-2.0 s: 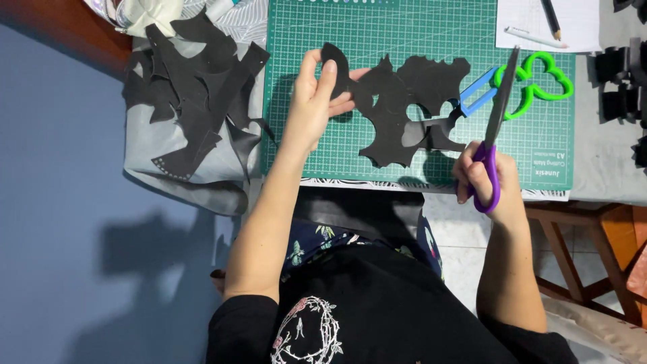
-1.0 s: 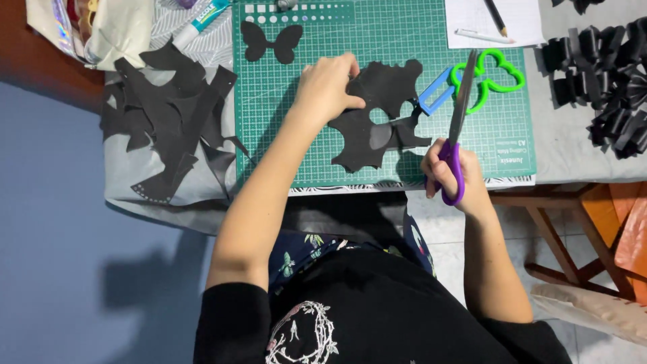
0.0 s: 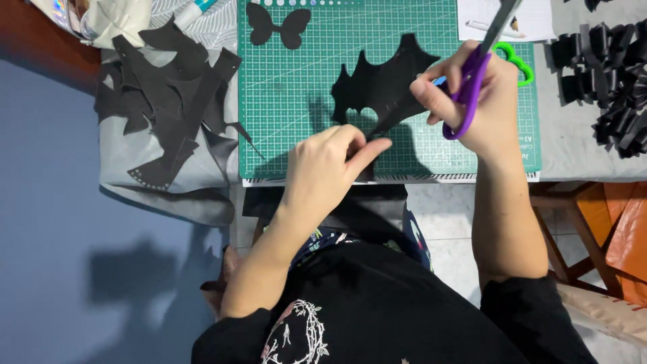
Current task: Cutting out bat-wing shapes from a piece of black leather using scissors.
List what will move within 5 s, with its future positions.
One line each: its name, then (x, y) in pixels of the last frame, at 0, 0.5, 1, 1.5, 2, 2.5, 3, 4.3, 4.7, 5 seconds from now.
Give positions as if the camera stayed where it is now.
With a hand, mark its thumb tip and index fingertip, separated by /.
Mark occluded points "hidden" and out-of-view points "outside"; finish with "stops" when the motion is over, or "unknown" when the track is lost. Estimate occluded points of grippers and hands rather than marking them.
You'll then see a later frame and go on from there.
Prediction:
purple-handled scissors: (479, 59) (479, 53) (469, 91) (410, 175) (406, 174) (404, 178) (405, 179) (414, 182) stops
large jagged black leather piece: (386, 86) (397, 74) (368, 78) (361, 76) (364, 80) (357, 82) (361, 86) (363, 90) (366, 94) (371, 99)
left hand: (385, 144)/(356, 154) (391, 118)/(388, 103) (389, 118)/(357, 84) (389, 122)/(361, 96) (392, 126)/(357, 103) (390, 129)/(354, 105) (394, 133)/(355, 105) (391, 133)/(355, 109) (391, 135)/(358, 115) (393, 141)/(364, 103)
right hand: (418, 88)/(454, 92) (421, 71)/(452, 81) (407, 113)/(441, 124) (390, 221)/(395, 200) (385, 217)/(393, 197) (377, 219)/(390, 205) (377, 216)/(388, 202) (391, 225)/(408, 211) (395, 231)/(408, 211) (399, 229)/(408, 207)

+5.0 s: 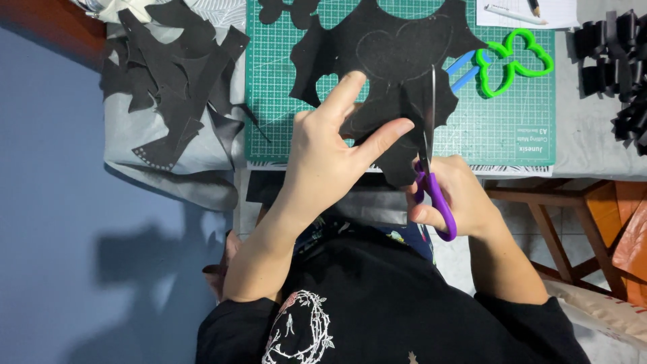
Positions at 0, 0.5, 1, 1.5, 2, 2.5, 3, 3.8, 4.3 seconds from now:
large jagged black leather piece: (386, 79) (388, 81) (398, 87) (399, 86) (400, 90) (405, 94) (405, 97) (404, 95) (392, 105)
left hand: (406, 127)/(378, 85) (405, 132)/(372, 83) (411, 148)/(379, 107) (402, 145)/(374, 95) (400, 146)/(376, 105) (397, 150)/(359, 115) (395, 154)/(360, 121) (396, 153)/(360, 120) (396, 151)/(357, 134)
right hand: (406, 219)/(416, 198) (412, 227)/(431, 209) (419, 230)/(429, 206) (419, 231)/(442, 211) (425, 233)/(438, 207) (425, 235)/(447, 209) (427, 233)/(441, 206) (428, 233)/(450, 207) (407, 222)/(402, 212)

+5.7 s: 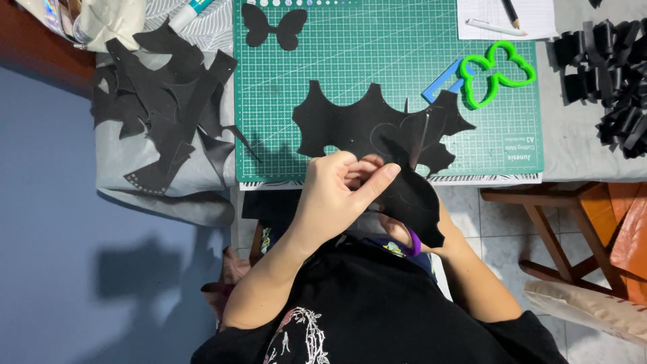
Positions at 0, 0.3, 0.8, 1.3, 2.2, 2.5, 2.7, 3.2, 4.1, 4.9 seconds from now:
purple-handled scissors: (412, 177) (412, 174) (414, 171) (419, 173) (413, 170) (421, 170) (422, 170) (416, 170) (413, 173) (398, 169)
large jagged black leather piece: (382, 140) (381, 137) (380, 135) (391, 148) (384, 156) (381, 157) (385, 160) (384, 160) (384, 168) (370, 167)
left hand: (395, 171)/(364, 194) (395, 169)/(363, 191) (398, 178)/(366, 159) (400, 137)/(386, 155) (383, 150)/(392, 165) (385, 149)/(390, 169) (392, 151)/(396, 161) (378, 146)/(376, 187) (386, 155)/(384, 156) (383, 164)/(380, 153)
right hand: (387, 224)/(382, 207) (383, 217)/(381, 206) (376, 213)/(378, 208) (381, 215)/(385, 203) (388, 229)/(376, 207) (396, 226)/(397, 222) (395, 221)/(396, 223) (388, 219)/(388, 218) (386, 224)/(397, 213) (381, 227)/(372, 203)

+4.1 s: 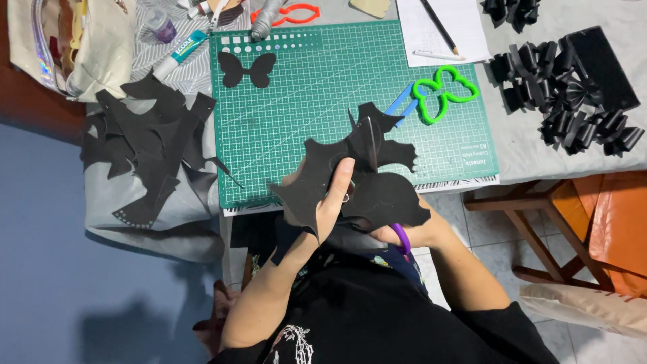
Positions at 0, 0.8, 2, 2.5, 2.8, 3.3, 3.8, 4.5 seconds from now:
large jagged black leather piece: (349, 177) (340, 179) (343, 182) (344, 185) (342, 184) (347, 184) (343, 187) (335, 185)
left hand: (349, 165)/(348, 167) (351, 176)/(349, 167) (354, 174)/(355, 164) (358, 171)/(356, 159) (348, 172)/(349, 172) (357, 174)/(335, 155) (349, 178)/(343, 173) (342, 180)/(365, 200)
right hand: (362, 231)/(371, 220) (362, 237)/(352, 216) (362, 236)/(369, 225) (368, 236)/(371, 228) (367, 237)/(371, 229) (346, 240)/(349, 228) (347, 240)/(349, 228) (356, 239)/(358, 225)

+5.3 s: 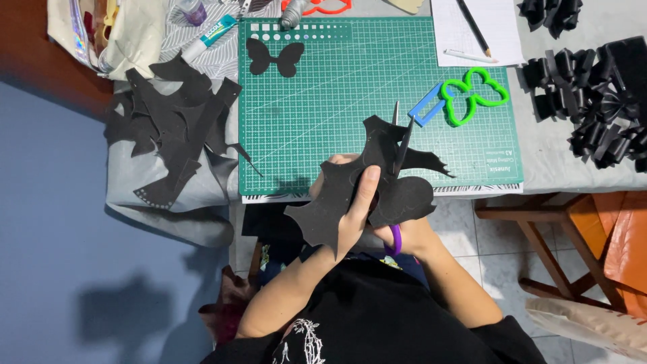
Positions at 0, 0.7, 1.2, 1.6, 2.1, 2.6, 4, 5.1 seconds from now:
purple-handled scissors: (394, 182) (391, 182) (384, 187) (381, 197) (392, 175) (393, 176) (400, 183) (400, 194)
large jagged black leather piece: (362, 184) (353, 178) (345, 181) (336, 179) (344, 188) (346, 188) (345, 193) (331, 185)
left hand: (376, 171)/(373, 169) (367, 166)/(372, 154) (361, 160)/(358, 161) (352, 157)/(352, 157) (364, 166)/(366, 167) (366, 169)/(371, 162) (368, 179)/(374, 172) (362, 193)/(358, 172)
right hand: (368, 230)/(370, 214) (368, 227)/(371, 212) (362, 217)/(379, 216) (357, 213)/(381, 209) (372, 230)/(373, 215) (373, 232)/(368, 217) (384, 213)/(384, 217) (388, 232)/(404, 225)

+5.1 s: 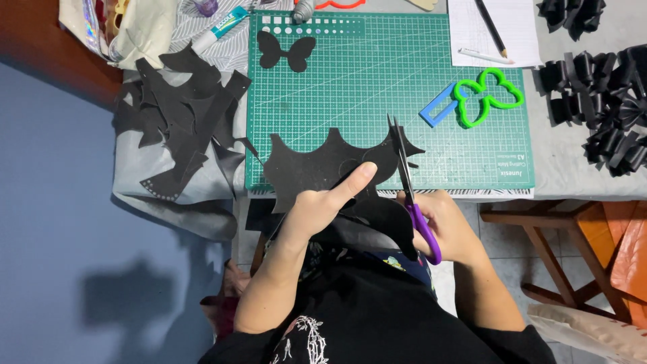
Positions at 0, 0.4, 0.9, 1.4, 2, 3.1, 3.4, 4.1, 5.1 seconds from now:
purple-handled scissors: (408, 194) (411, 192) (411, 192) (408, 179) (411, 161) (394, 189) (393, 187) (401, 189) (407, 204)
large jagged black leather piece: (339, 182) (344, 183) (344, 184) (351, 140) (353, 127) (350, 142) (348, 143) (350, 136) (351, 137)
left hand: (370, 192)/(367, 170) (368, 200)/(371, 182) (375, 194)/(366, 186) (324, 100)/(354, 111) (279, 118)/(320, 98) (365, 146)/(373, 145) (379, 143)/(365, 127) (374, 160)/(358, 153) (378, 162)/(357, 148)
right hand: (395, 232)/(411, 226) (390, 219)/(406, 220) (392, 221)/(411, 223) (384, 204)/(392, 212) (387, 183)/(391, 190) (370, 210)/(376, 215) (368, 209)/(374, 216) (375, 222)/(378, 215) (383, 234)/(397, 236)

